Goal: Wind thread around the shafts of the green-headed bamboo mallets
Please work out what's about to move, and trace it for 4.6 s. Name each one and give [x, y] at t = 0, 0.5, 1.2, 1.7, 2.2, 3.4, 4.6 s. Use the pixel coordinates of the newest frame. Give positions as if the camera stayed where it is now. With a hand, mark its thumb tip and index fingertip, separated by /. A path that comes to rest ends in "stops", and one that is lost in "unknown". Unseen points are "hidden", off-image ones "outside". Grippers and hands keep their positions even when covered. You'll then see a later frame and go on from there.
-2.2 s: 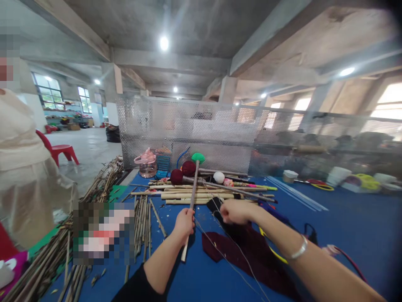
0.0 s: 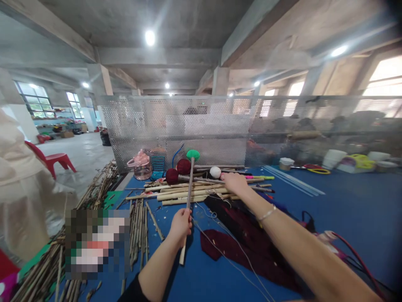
green-headed bamboo mallet: [188, 205] [189, 206] [194, 207] [195, 206] [195, 208] [203, 211] [201, 214]
thin pale thread: [214, 216] [215, 241] [228, 245] [229, 245] [226, 243] [229, 242] [233, 248]
left hand: [189, 206]/[191, 213] [192, 205]/[193, 213] [192, 214]/[195, 216] [193, 210]/[196, 213] [199, 210]/[198, 216] [210, 220]/[209, 226] [211, 228]/[208, 232]
right hand: [216, 184]/[218, 181] [195, 221]/[195, 214] [199, 209]/[199, 212] [199, 212]/[199, 215] [198, 212]/[199, 215] [201, 214]/[204, 220] [201, 218]/[199, 221]

